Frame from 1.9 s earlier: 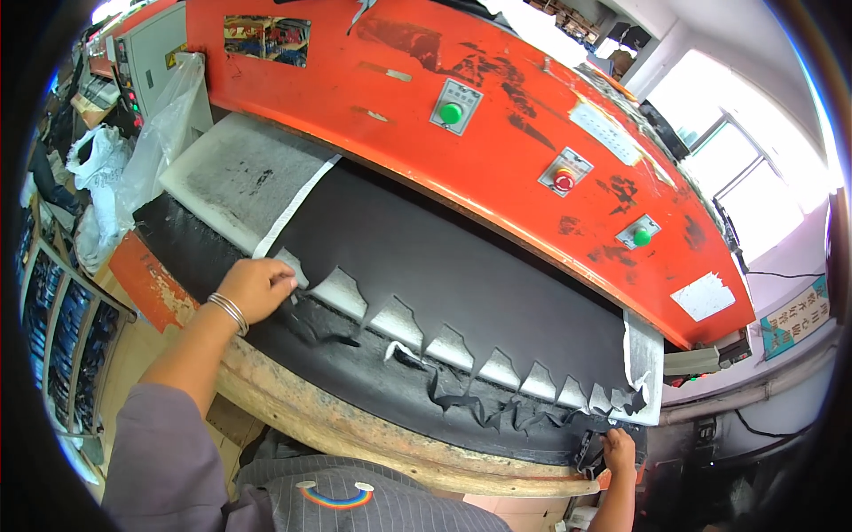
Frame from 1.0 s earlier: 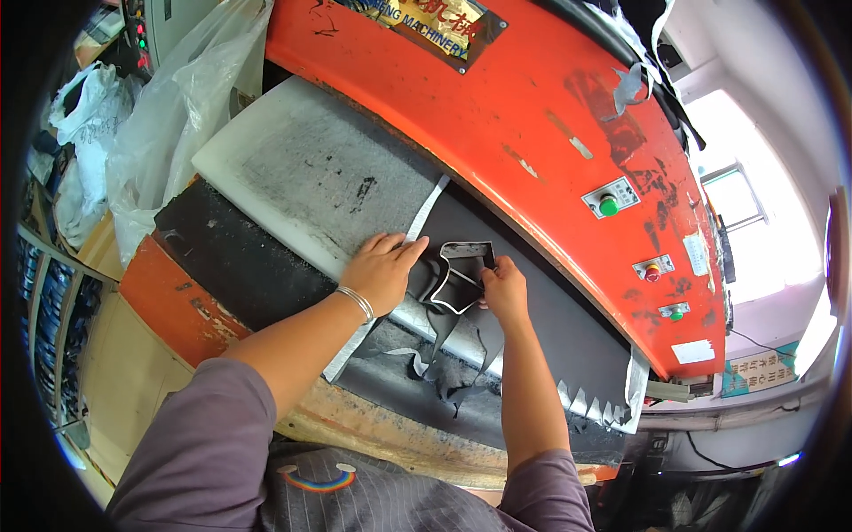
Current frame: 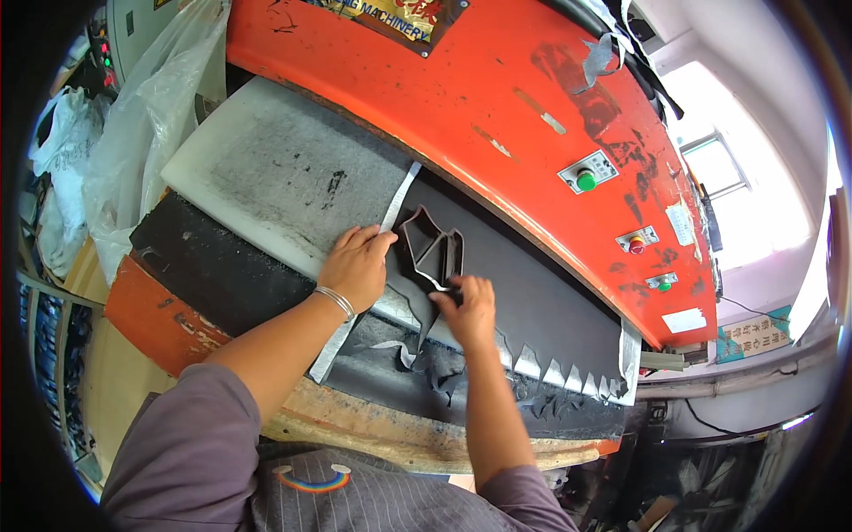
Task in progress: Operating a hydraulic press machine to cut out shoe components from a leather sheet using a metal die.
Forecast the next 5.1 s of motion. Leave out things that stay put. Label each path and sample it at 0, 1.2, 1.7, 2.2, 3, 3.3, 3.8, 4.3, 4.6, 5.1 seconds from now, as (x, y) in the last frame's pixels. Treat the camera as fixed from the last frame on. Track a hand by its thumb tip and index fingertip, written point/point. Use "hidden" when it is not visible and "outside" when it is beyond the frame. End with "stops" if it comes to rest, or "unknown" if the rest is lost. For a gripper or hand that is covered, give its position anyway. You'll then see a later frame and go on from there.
metal cutting die: (433, 253) (429, 261) (440, 272) (430, 264) (429, 259) (431, 254) (425, 264) (417, 254) (405, 249) (421, 260)
left hand: (379, 258)/(391, 231) (384, 258)/(399, 219) (392, 259)/(417, 228) (383, 250)/(406, 221) (383, 248)/(407, 215) (382, 243)/(405, 211) (381, 250)/(404, 224) (378, 241)/(405, 211) (372, 241)/(402, 205) (380, 247)/(409, 209)
right hand: (437, 295)/(453, 281) (432, 312)/(460, 257) (426, 321)/(462, 284) (418, 314)/(459, 273) (410, 312)/(477, 261) (415, 310)/(475, 252) (432, 351)/(471, 313) (480, 473)/(503, 464) (468, 450)/(481, 434) (480, 376)/(506, 315)

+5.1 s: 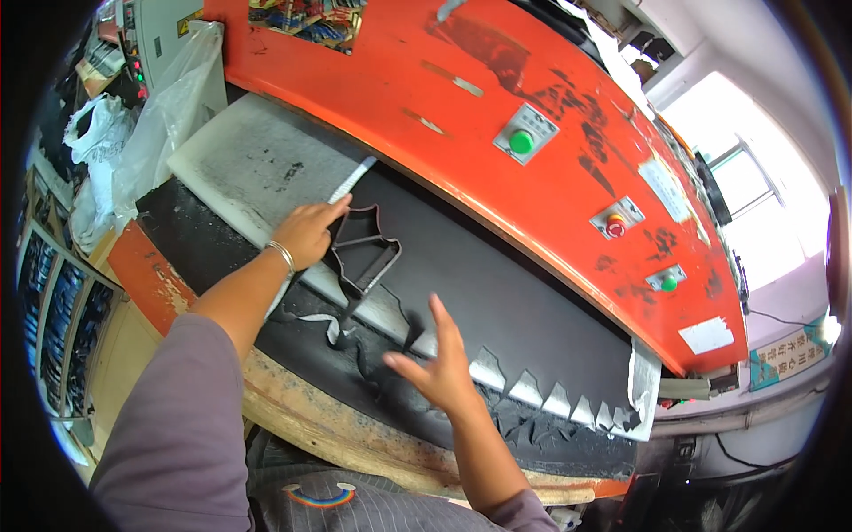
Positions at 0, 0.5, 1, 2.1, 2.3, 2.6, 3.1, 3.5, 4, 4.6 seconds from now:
metal cutting die: (362, 250) (358, 267) (303, 300) hidden hidden hidden (304, 289) (269, 421) (366, 327) (377, 338)
left hand: (317, 231)/(343, 196) (319, 251)/(343, 216) (269, 278)/(288, 243) (358, 359)/(337, 358) (304, 401)/(297, 399) (304, 409)/(298, 405) (265, 365)/(274, 351) (249, 347)/(261, 364) (259, 373)/(254, 350) (317, 357)/(329, 317)
right hand: (385, 363)/(426, 303) (340, 318)/(388, 271) (292, 347)/(334, 303) (608, 376)/(630, 361) (451, 386)/(470, 365) (335, 367)/(342, 345) (285, 325)/(326, 289) (267, 423)/(276, 396) (344, 350)/(385, 322) (368, 385)/(399, 347)

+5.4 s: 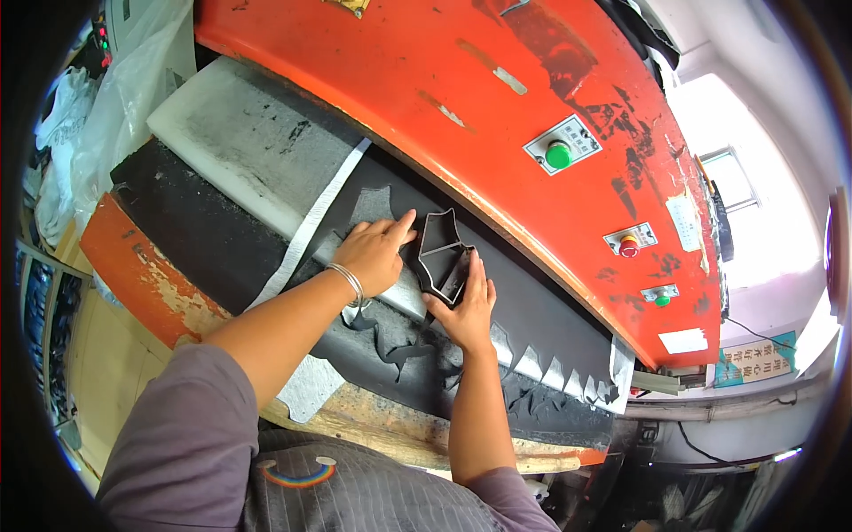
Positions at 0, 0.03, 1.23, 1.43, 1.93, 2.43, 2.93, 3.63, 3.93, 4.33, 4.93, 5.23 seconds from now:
metal cutting die: (442, 257) (444, 258) (448, 253) (450, 255) (447, 254) (459, 236) hidden hidden hidden (458, 249) (422, 389) (496, 311)
left hand: (392, 256)/(408, 211) (393, 257)/(408, 212) (391, 251)/(409, 207) (393, 251)/(411, 208) (392, 250)/(409, 211) (404, 224)/(423, 195) (608, 203)/(592, 207) (422, 336)/(402, 333) (413, 346)/(391, 343) (417, 362)/(411, 352) (419, 320)/(410, 304) (441, 279)/(418, 238)
right hand: (427, 302)/(477, 255) (429, 305)/(479, 257) (437, 321)/(497, 276) (432, 303)/(492, 262) (424, 292)/(482, 262) (445, 275)/(501, 245) (705, 305)/(706, 314) (414, 374)/(431, 338) (405, 377)/(420, 351) (433, 298)/(469, 260) (422, 400)/(416, 365) (471, 330)/(495, 307)

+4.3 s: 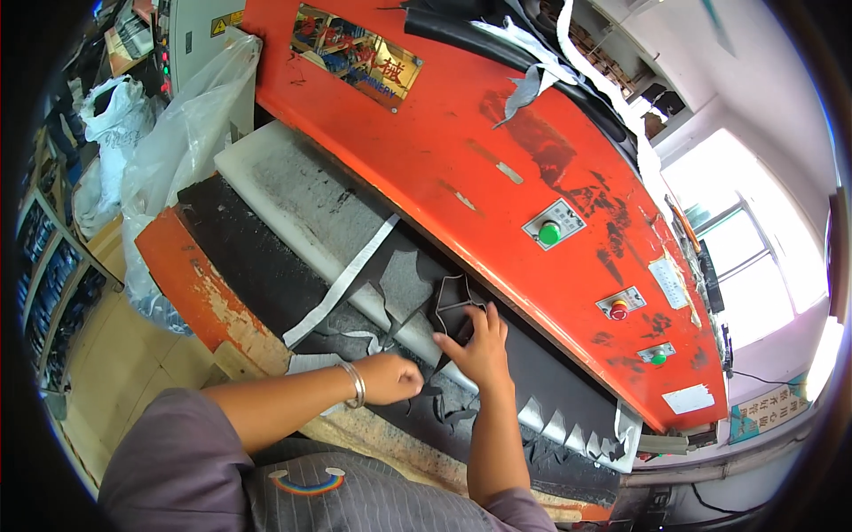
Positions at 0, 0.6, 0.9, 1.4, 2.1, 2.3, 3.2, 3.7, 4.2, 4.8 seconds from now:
metal cutting die: (457, 306) (416, 409) (488, 359) (493, 354) (489, 357) (495, 357) (501, 357) hidden hidden (511, 322)
black cut leather piece: hidden (436, 329) (437, 341) (435, 338) (336, 366) stops
left hand: (417, 392)/(414, 386) (421, 359)/(417, 348) (444, 330)/(429, 297) (433, 337)/(422, 330) (453, 351)/(467, 318) (454, 351)/(468, 317) (477, 330)/(480, 317) (549, 309)/(528, 312) (453, 429)/(441, 432) (470, 374)/(470, 376)
right hand: (435, 343)/(467, 316) (416, 419)/(415, 394) (466, 374)/(490, 357) (468, 389)/(497, 359) (468, 384)/(500, 359) (473, 382)/(502, 358) (593, 383)/(619, 373) (687, 380)/(698, 386) (431, 455)/(446, 433) (491, 348)/(518, 323)

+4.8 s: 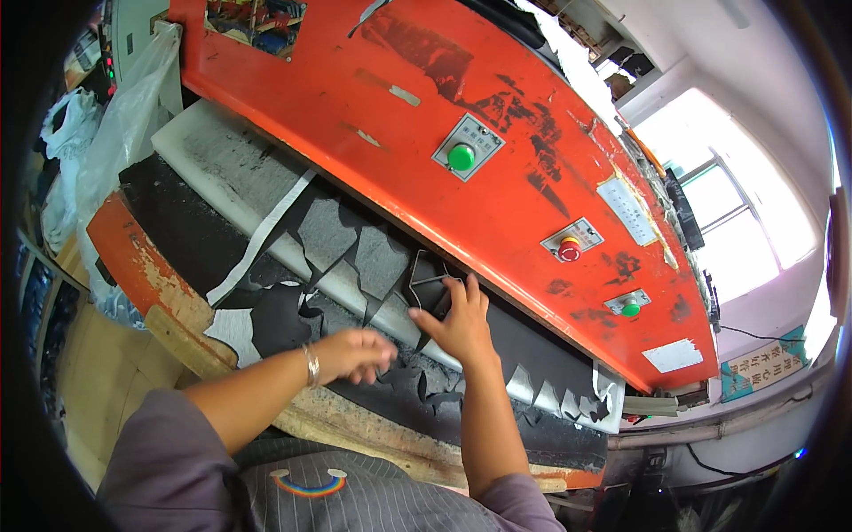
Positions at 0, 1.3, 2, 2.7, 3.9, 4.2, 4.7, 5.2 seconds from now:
metal cutting die: (431, 285) (475, 313) (479, 310) (504, 302) (504, 302) (504, 302) (531, 342) (534, 308)
left hand: (383, 351)/(388, 354) (397, 322)/(401, 284) (436, 311)/(449, 276) (441, 284)/(445, 270) (460, 393)/(452, 393) (465, 353)/(461, 350) (514, 311)/(502, 309) (415, 316)/(387, 306)
right hand: (409, 318)/(444, 286) (459, 338)/(479, 311) (462, 344)/(491, 322) (539, 329)/(569, 315) (447, 430)/(451, 403) (488, 330)/(508, 305) (508, 357)/(510, 328) (518, 324)/(527, 304)

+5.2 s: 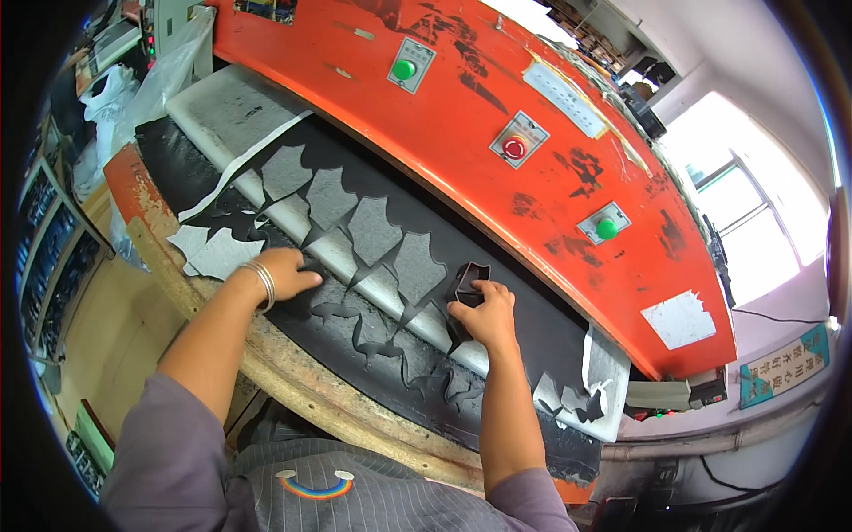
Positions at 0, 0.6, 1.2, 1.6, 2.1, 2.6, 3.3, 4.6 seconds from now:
black cut leather piece: (290, 301) (290, 262) stops
left hand: (319, 277)/(298, 267) (422, 292)/(439, 254) (422, 297)/(436, 253) (411, 285)/(423, 243) (410, 286)/(425, 249) (409, 285)/(427, 253) (393, 163)/(373, 176) (471, 249)/(466, 257)
right hand: (456, 310)/(476, 287) (445, 330)/(484, 295) (450, 344)/(497, 300) (447, 339)/(498, 290) (447, 345)/(494, 293) (446, 347)/(495, 296) (578, 277)/(599, 268) (460, 293)/(477, 276)

